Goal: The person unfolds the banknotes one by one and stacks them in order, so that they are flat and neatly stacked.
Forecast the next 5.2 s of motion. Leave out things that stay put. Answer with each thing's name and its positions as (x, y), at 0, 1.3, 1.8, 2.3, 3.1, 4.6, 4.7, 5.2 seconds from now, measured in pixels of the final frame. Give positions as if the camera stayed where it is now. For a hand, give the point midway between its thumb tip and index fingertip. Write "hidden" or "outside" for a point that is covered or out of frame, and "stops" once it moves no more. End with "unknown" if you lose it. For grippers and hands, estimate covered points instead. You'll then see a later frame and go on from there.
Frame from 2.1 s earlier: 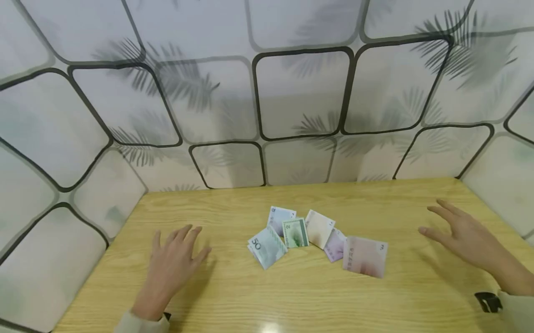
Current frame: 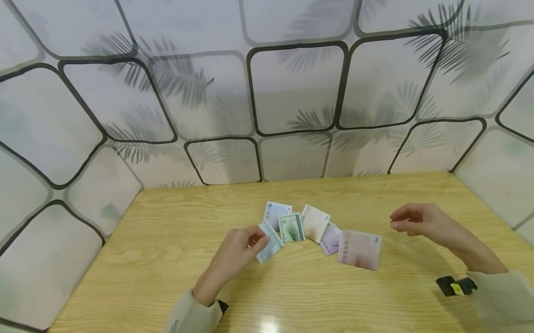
pink 100 banknote: (360, 250) (360, 250) (360, 250) (360, 249) (360, 249) (337, 252) (335, 254) (327, 250)
left hand: (269, 240) (306, 242) (318, 243) (331, 244) (339, 245) (312, 253) (310, 253) (299, 240)
right hand: (390, 221) (380, 235) (378, 240) (377, 243) (376, 246) (351, 239) (350, 242) (349, 237)

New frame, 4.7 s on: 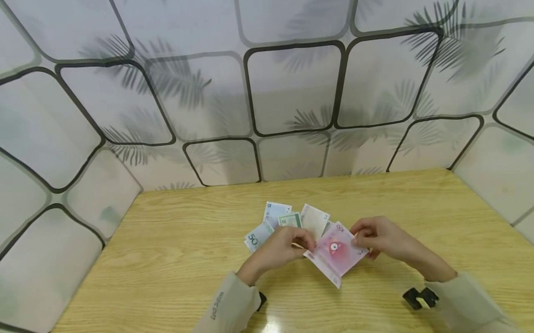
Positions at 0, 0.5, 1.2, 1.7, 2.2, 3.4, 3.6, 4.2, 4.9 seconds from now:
pink 100 banknote: (335, 253) (327, 249) (322, 237) (318, 234) (318, 241) (317, 252) (315, 253) (315, 256) (314, 263)
left hand: (310, 253) (299, 240) (292, 232) (288, 233) (289, 239) (284, 248) (282, 249) (282, 254) (280, 253)
right hand: (349, 241) (349, 236) (350, 228) (348, 230) (340, 234) (339, 247) unknown

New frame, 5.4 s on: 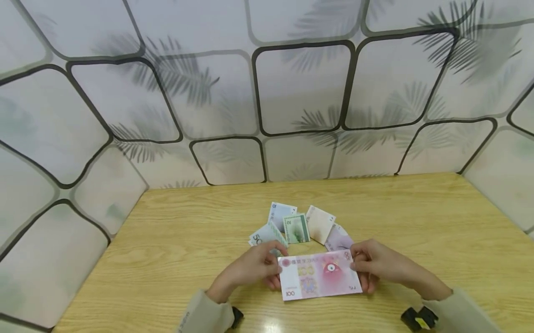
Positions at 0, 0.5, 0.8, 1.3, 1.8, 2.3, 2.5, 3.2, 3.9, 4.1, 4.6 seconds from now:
pink 100 banknote: (319, 276) (317, 281) (316, 283) (314, 287) (314, 281) (312, 273) (313, 277) (313, 282) stops
left hand: (286, 262) (283, 277) (283, 281) (286, 284) (284, 281) (283, 273) (284, 278) (284, 283) (284, 282) (284, 282) (282, 275)
right hand: (353, 269) (343, 268) (342, 274) (341, 290) (342, 281) (340, 273) (342, 278) (343, 283) (341, 282) (341, 281) (342, 273)

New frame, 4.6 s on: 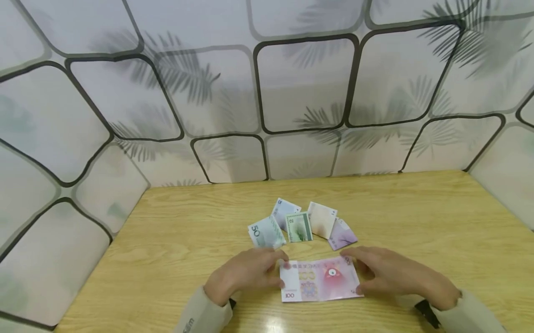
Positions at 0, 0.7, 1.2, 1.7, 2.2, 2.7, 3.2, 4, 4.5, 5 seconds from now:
teal 50 banknote: (267, 234) (267, 234) (267, 234) (267, 234) (267, 234) (267, 234) (267, 235) (280, 234) (275, 230) (283, 226)
left hand: (286, 275) (275, 256) (256, 249) (247, 240) (243, 232) (248, 237) (253, 238) (275, 243) (282, 245) (261, 229)
right hand: (346, 272) (357, 244) (345, 228) (325, 223) (309, 222) (297, 225) (288, 227) (292, 226) (300, 229) (310, 225)

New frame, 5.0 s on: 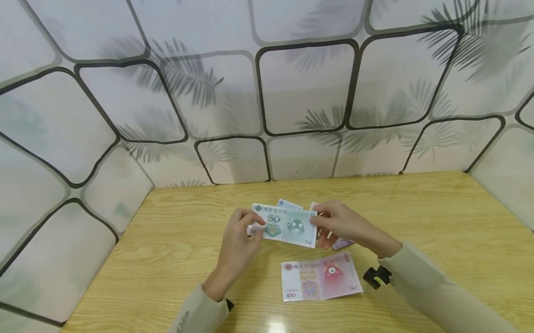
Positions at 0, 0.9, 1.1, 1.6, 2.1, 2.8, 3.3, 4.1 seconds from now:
teal 50 banknote: (284, 226) (307, 233) (311, 236) (318, 247) (322, 251) (318, 250) (318, 250) (319, 255)
left hand: (263, 229) (278, 228) (281, 233) (286, 247) (288, 252) (285, 247) stops
right hand: (311, 226) (326, 226) (330, 229) (341, 236) (345, 240) (339, 249) stops

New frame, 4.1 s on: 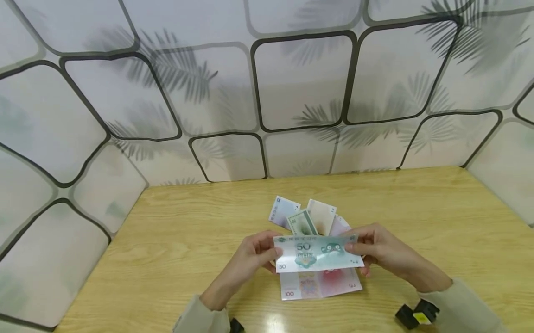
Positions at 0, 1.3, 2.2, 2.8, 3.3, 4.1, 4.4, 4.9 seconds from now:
teal 50 banknote: (318, 253) (317, 250) (319, 265) (321, 275) stops
left hand: (284, 246) (279, 246) (284, 263) (287, 274) (288, 275) (287, 273) (285, 264) (273, 240)
right hand: (341, 245) (348, 243) (350, 254) (352, 266) (353, 268) (353, 266) (353, 260) (351, 234)

